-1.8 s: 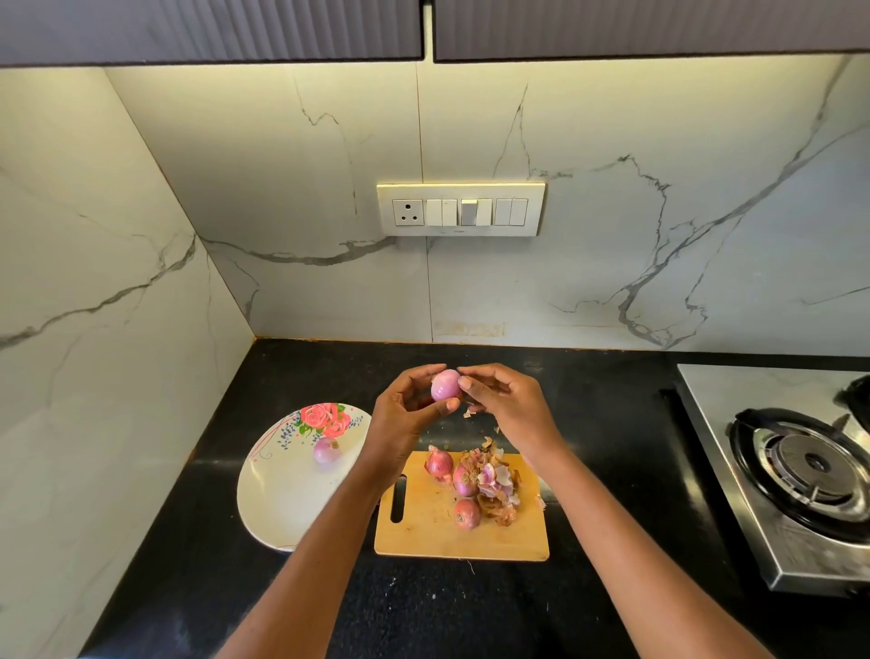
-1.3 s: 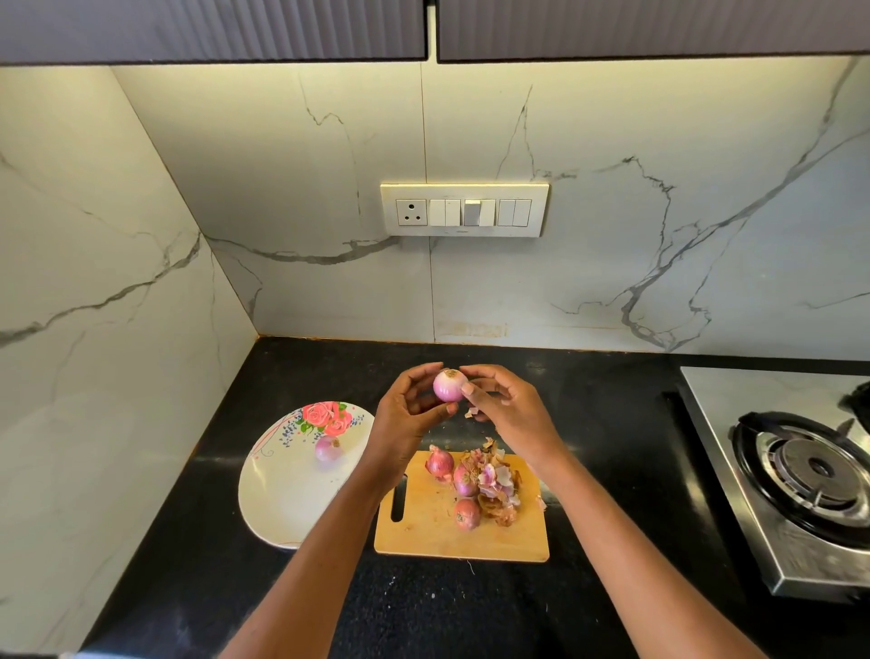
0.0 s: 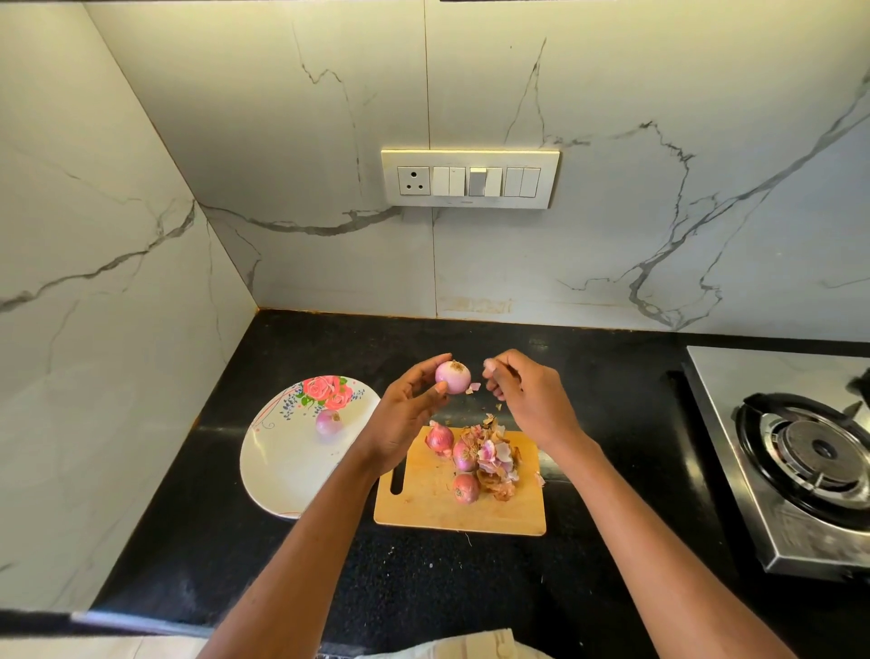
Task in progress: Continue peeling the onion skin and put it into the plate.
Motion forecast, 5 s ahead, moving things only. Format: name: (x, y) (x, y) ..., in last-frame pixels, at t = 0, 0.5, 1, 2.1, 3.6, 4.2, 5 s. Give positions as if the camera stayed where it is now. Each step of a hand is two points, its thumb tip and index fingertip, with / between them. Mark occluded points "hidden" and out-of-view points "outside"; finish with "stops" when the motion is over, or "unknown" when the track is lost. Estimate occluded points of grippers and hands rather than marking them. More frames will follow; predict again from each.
peeled pale purple onion: (453, 376) (459, 374) (456, 381) (460, 386) (456, 379) (443, 384) (329, 439)
left hand: (447, 388)/(450, 361) (448, 380)/(454, 358) (457, 393)/(459, 366) (454, 387)/(460, 371) (453, 393)/(446, 361) (433, 378)/(440, 371) (310, 456)/(316, 447)
right hand: (492, 366)/(487, 369) (473, 376)/(468, 356) (482, 379)/(481, 367) (474, 384)/(479, 376) (478, 370)/(472, 365) (448, 409)/(448, 369) (342, 443)/(343, 428)

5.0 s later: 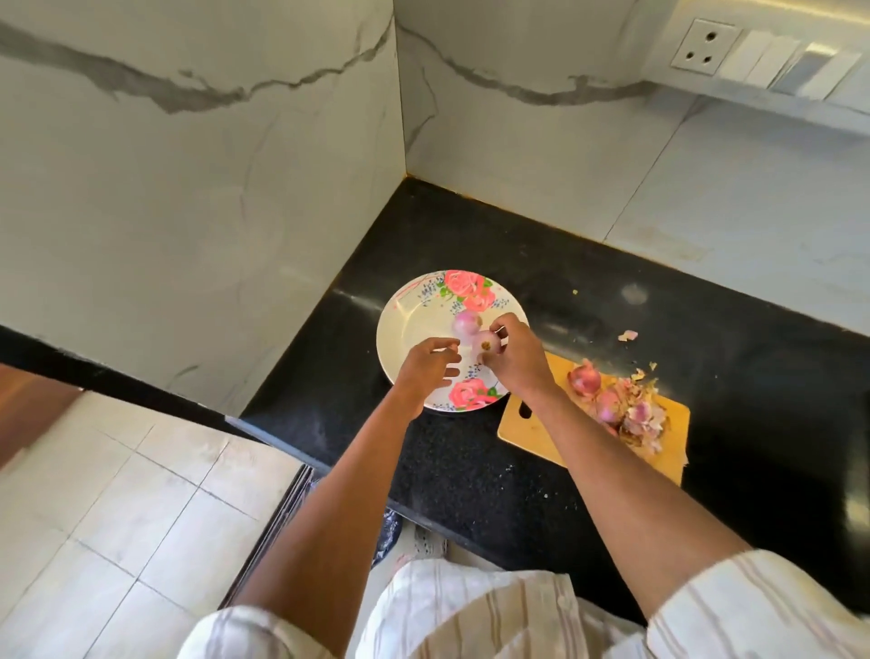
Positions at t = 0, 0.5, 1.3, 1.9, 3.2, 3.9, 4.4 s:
peeled pale purple onion: (485, 345) (490, 339) (514, 347) stops
red onion with skin: (585, 379) (585, 379) (569, 376) (584, 391) (630, 347) (640, 340) (641, 350)
left hand: (452, 352)/(458, 345) (463, 350)/(464, 343) (551, 364)/(556, 360) (567, 385)/(568, 381) (631, 329)/(645, 344) (648, 323)/(652, 333) (662, 344)/(655, 339)
right hand: (483, 350)/(491, 336) (475, 356)/(494, 324) (574, 375)/(579, 357) (597, 388)/(596, 389) (658, 347)/(652, 333) (673, 337)/(667, 329) (680, 334)/(669, 335)

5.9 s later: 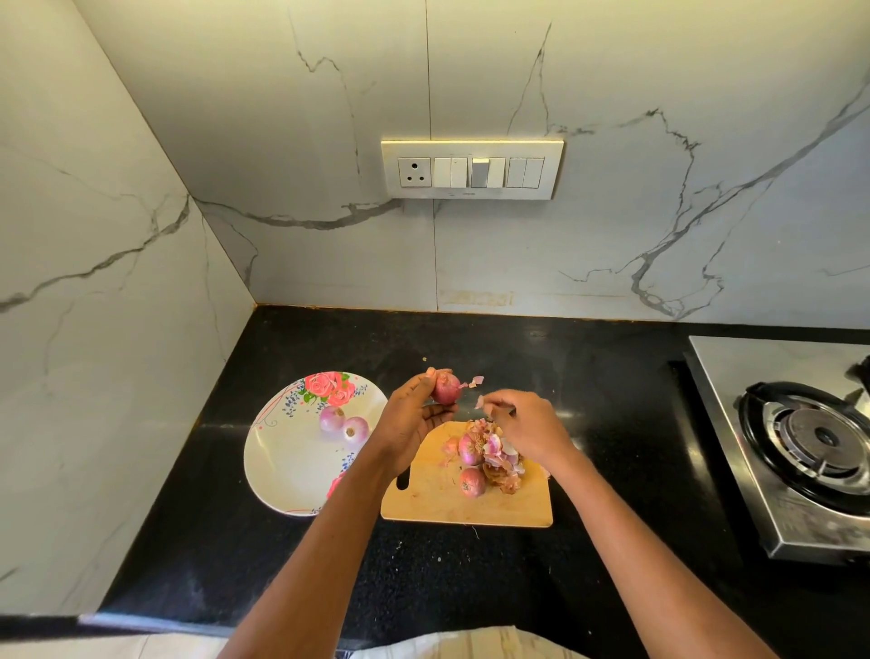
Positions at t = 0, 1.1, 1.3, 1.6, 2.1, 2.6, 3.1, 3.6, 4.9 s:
red onion with skin: (446, 389) (462, 378) (459, 375) (449, 372) (445, 369) (453, 367) (455, 375) (447, 366) (459, 363)
left hand: (433, 374)/(451, 372) (450, 369)/(465, 365) (442, 362)/(469, 375) (436, 360)/(456, 366) (436, 356)/(449, 355) (449, 362)/(454, 352) (443, 371)/(453, 358) (440, 362)/(447, 354) (446, 363)/(464, 356)
right hand: (486, 403)/(479, 406) (470, 360)/(466, 360) (471, 355)/(468, 356) (480, 356)/(477, 355) (453, 378)/(453, 360) (470, 365)/(470, 365) (492, 360)/(486, 364) (462, 376)/(460, 360) (480, 349)/(475, 349)

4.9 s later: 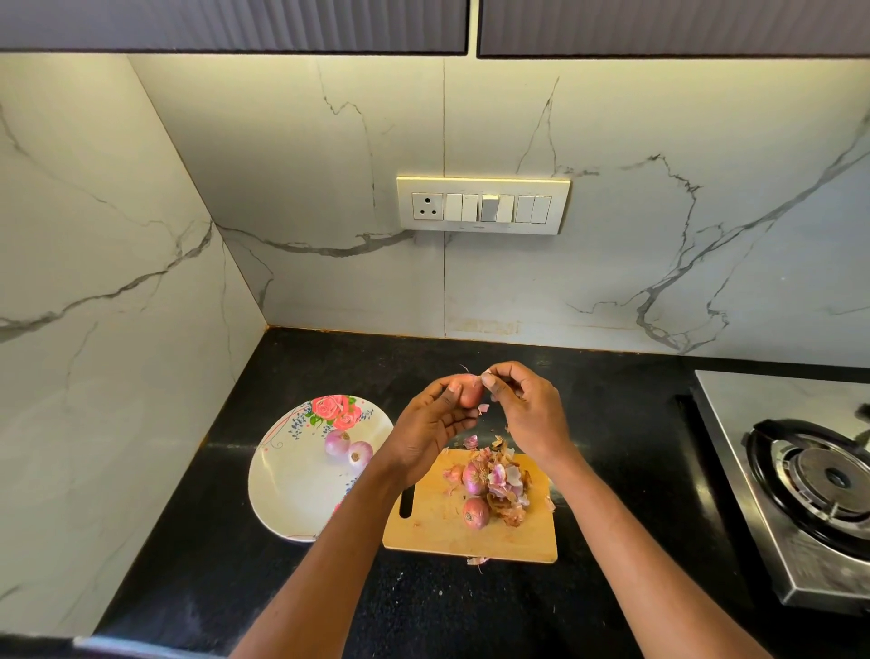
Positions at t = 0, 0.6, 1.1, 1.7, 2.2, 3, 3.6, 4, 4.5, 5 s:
red onion with skin: (468, 390) (460, 384) (467, 384) (465, 385) (456, 388) stops
left hand: (455, 389)/(472, 383) (454, 380)/(466, 373) (459, 389)/(468, 372) (461, 387)/(466, 373) (448, 389)/(457, 377) (447, 390)/(455, 377) (447, 392)/(453, 380) (449, 393)/(450, 381) stops
right hand: (489, 377)/(484, 377) (477, 386)/(478, 377) (477, 378)/(477, 377) (472, 383)/(471, 368) (467, 384)/(465, 369) (464, 400)/(464, 374) (473, 397)/(467, 377) (468, 397)/(467, 386) (464, 399)/(473, 384) (495, 393)/(488, 385)

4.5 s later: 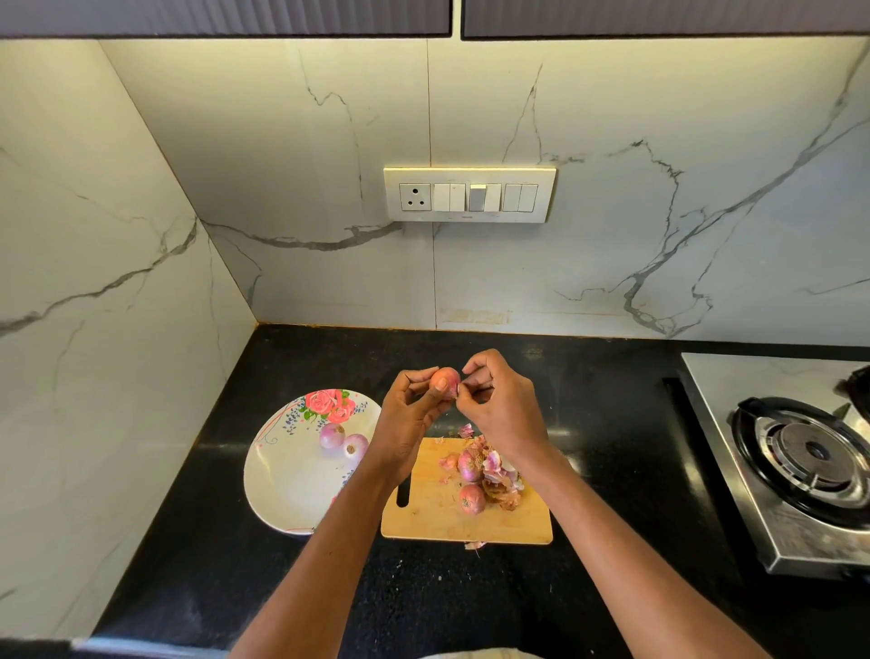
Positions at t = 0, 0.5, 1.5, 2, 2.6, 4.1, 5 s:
left hand: (447, 385)/(442, 373) (431, 383)/(436, 369) (437, 378)/(442, 361) (440, 378)/(440, 360) (445, 387)/(452, 370) (430, 376)/(441, 366) (430, 380)/(445, 380)
right hand: (457, 388)/(465, 372) (487, 381)/(480, 373) (463, 384)/(461, 373) (458, 384)/(473, 366) (464, 383)/(469, 375) (461, 390)/(457, 373) (453, 397)/(456, 389)

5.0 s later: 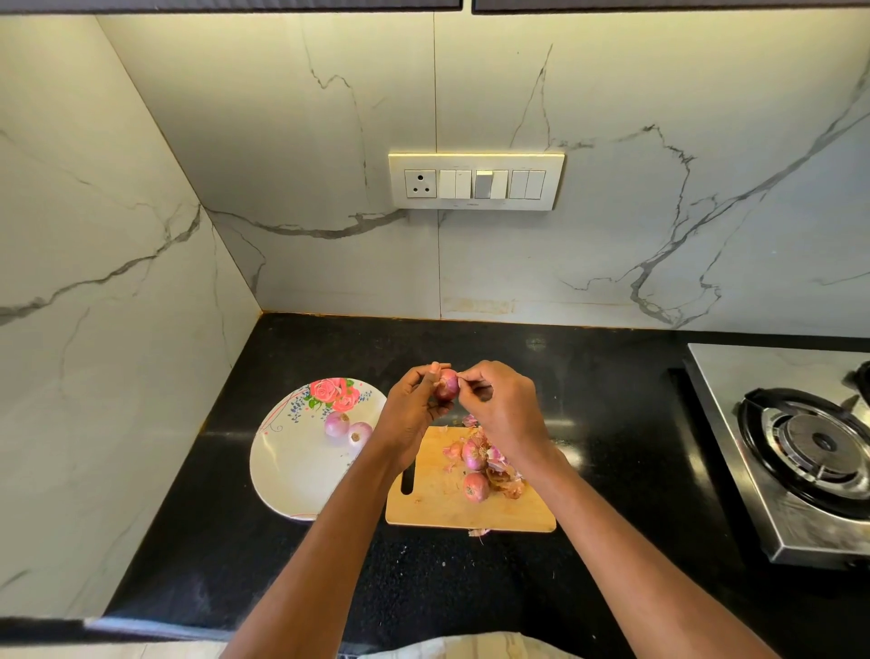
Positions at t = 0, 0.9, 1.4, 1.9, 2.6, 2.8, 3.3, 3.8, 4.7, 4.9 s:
left hand: (435, 369)/(451, 369) (439, 367)/(451, 363) (463, 377)/(459, 365) (439, 373)/(448, 365) (458, 381)/(450, 362) (458, 385)/(451, 366) (455, 389)/(451, 368) (459, 393)/(455, 370) (457, 385)/(448, 359) (456, 383)/(450, 357)
right hand: (458, 387)/(462, 378) (457, 380)/(459, 367) (486, 368)/(482, 365) (489, 386)/(481, 393) (465, 376)/(461, 362) (467, 377)/(461, 366) (470, 378)/(461, 369) (471, 380)/(466, 374) (470, 374)/(484, 357) (481, 373)/(483, 363)

